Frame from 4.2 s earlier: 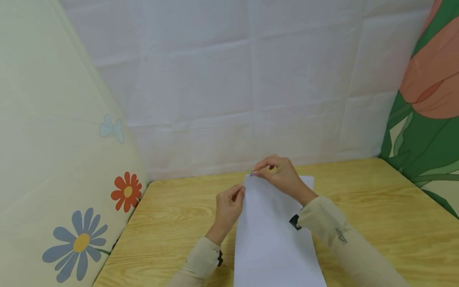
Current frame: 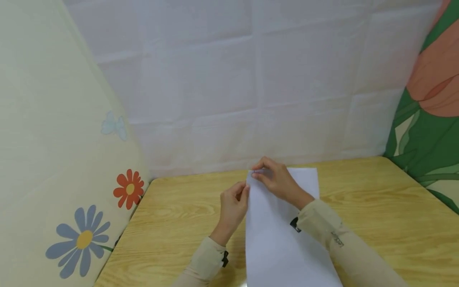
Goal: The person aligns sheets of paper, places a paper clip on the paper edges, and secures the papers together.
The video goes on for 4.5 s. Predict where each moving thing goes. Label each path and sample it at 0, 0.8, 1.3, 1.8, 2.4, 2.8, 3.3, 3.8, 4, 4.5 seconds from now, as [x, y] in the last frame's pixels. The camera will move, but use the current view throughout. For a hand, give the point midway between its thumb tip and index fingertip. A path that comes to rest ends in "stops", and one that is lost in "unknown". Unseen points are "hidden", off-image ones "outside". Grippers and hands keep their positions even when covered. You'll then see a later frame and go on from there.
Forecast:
stack of white paper sheets: [286, 227] [279, 224] [279, 222] [279, 219] [277, 217] [275, 221] [273, 228] [272, 229] [272, 228] hidden
small blue paper clip: [252, 173] [238, 169] [235, 170] [240, 166] [241, 166] [243, 170] [244, 180] [241, 187] [240, 189] hidden
left hand: [252, 188] [238, 183] [237, 184] [241, 193] [246, 200] [247, 203] [250, 217] [248, 224] [247, 225] unknown
right hand: [255, 174] [306, 194] [306, 202] [305, 199] [303, 191] [297, 197] [292, 210] [290, 215] [290, 214] unknown

